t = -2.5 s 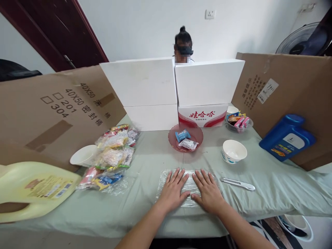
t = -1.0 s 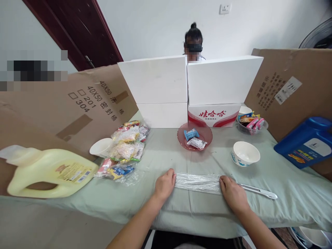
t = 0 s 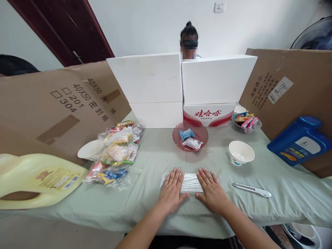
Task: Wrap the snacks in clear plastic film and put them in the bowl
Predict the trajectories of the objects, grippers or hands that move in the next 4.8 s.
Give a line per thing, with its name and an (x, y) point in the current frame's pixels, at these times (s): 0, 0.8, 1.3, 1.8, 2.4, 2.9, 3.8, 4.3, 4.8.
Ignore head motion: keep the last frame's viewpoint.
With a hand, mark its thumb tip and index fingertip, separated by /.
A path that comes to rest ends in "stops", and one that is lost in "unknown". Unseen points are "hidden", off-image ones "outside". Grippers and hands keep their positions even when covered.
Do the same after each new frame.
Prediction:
clear plastic film sheet: (190, 183) (214, 196) (211, 198) (208, 197) (207, 195) (209, 195) (208, 193) (209, 199) (207, 195)
left hand: (189, 194)/(184, 173) (214, 209)/(216, 194) (211, 228)/(215, 215) (201, 196)/(206, 194) (205, 194)/(204, 189) (204, 195)/(208, 185) (200, 188)/(203, 184) (211, 205)/(210, 193) (202, 195)/(210, 191)
right hand: (195, 194)/(196, 174) (240, 241)/(235, 241) (209, 186)/(206, 189) (204, 182)/(203, 179) (220, 209)/(214, 197) (219, 205)/(222, 210) (216, 219)/(207, 204) (211, 206)/(208, 206) (215, 211)/(209, 211)

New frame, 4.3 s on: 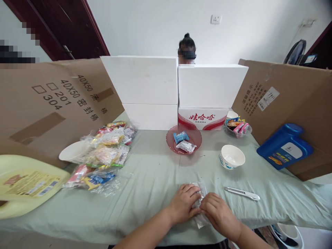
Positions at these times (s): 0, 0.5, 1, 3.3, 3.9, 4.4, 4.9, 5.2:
clear plastic film sheet: (200, 204) (199, 200) (193, 192) hidden hidden hidden hidden hidden
clear plastic film wrapper: (103, 183) (103, 183) (103, 183) (103, 183) (111, 183) (161, 181) (163, 188) (180, 190)
blue and yellow snack packets: (99, 180) (99, 180) (99, 180) (99, 180) (99, 181) (160, 187) (162, 191) (180, 192)
white utility knife: (242, 194) (242, 194) (242, 194) (242, 194) (242, 194) (242, 194) (242, 194) (235, 190)
left hand: (202, 210)/(202, 198) (194, 200)/(202, 196) (189, 194)/(196, 190) (155, 195)/(159, 181) (109, 184)/(116, 182) (163, 183)/(165, 187) (158, 188)/(164, 182) (175, 192)/(177, 184)
right hand: (202, 211)/(199, 211) (206, 216)/(200, 217) (196, 187)/(194, 187) unknown

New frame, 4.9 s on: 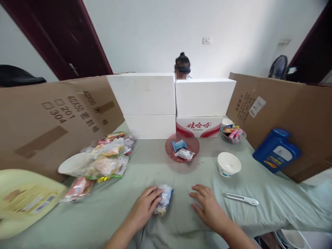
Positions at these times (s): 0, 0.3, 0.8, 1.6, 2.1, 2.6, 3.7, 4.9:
clear plastic film wrapper: (164, 199) (181, 199) (182, 201) (178, 205) (182, 203) (179, 201) (185, 219) (183, 214)
blue and yellow snack packets: (163, 201) (181, 202) (183, 204) (184, 207) (183, 205) (185, 205) (189, 201) (187, 147)
left hand: (159, 198)/(165, 192) (176, 202)/(178, 193) (179, 207)/(172, 189) (160, 200)/(157, 204) (169, 203)/(174, 194) (162, 207)/(168, 195) (185, 205)/(192, 192) (192, 157)/(193, 151)
right hand: (197, 205)/(190, 197) (239, 199)/(233, 195) (195, 203)/(185, 201) (193, 213)/(190, 198) (186, 226)/(182, 222) (196, 202)/(195, 189) (201, 190)/(199, 191) (198, 195)/(195, 196)

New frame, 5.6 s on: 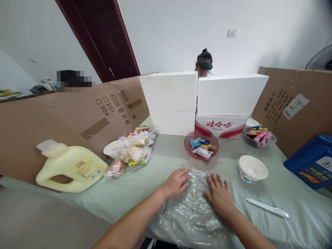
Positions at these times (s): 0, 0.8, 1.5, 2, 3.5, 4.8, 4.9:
clear plastic film wrapper: (193, 207) (199, 206) (196, 191) (197, 188) (199, 191) (198, 187) (198, 187)
left hand: (186, 183)/(190, 176) (168, 222)/(173, 227) (171, 179)/(170, 173) (171, 181)/(172, 174) (166, 199)/(171, 199) (175, 178)/(175, 179) (175, 178)/(175, 180)
right hand: (207, 190)/(209, 177) outside/(224, 248) (221, 182)/(221, 178) (221, 179)/(221, 174) (229, 213)/(224, 210) (222, 184)/(223, 182) (222, 184)/(223, 182)

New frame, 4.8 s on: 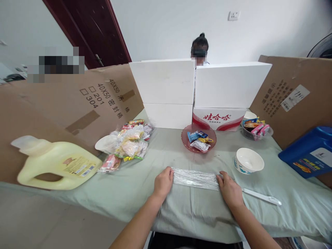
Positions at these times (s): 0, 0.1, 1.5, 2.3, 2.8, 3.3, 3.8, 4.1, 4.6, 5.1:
clear plastic film wrapper: (196, 179) (196, 180) (216, 201) (206, 185) (206, 185) (204, 186) (204, 185) (209, 194) (209, 187) (205, 184)
left hand: (172, 171)/(172, 173) (172, 172)/(172, 174) (208, 196)/(212, 191) (201, 217)/(212, 198) (205, 210)/(209, 201) (205, 214)/(210, 205) (204, 212)/(209, 205) (203, 211)/(207, 213) (201, 177)/(202, 180) (201, 179)/(202, 179)
right hand: (219, 176)/(220, 173) (219, 176)/(220, 174) (243, 235)/(234, 228) (210, 174)/(209, 171) (212, 172)/(210, 167) (201, 188)/(199, 172) (207, 196)/(201, 180) (214, 221)/(208, 198) (215, 185)/(214, 181) (208, 191)/(204, 179)

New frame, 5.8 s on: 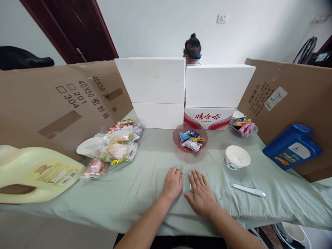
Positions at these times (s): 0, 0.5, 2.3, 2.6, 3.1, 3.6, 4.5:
clear plastic film wrapper: (191, 187) (199, 179) (150, 162) (91, 145) hidden hidden hidden
film-wrapped pale yellow snack bundle: (117, 150) (117, 150) (117, 150) (117, 150) (115, 152) (115, 153) (184, 181)
left hand: (180, 174)/(183, 175) (180, 174)/(182, 175) (149, 166)/(149, 160) (104, 147)/(86, 144) (125, 159)/(128, 153) (127, 155)/(131, 154) (188, 196)/(194, 190)
right hand: (187, 190)/(190, 172) (183, 201)/(186, 178) unknown

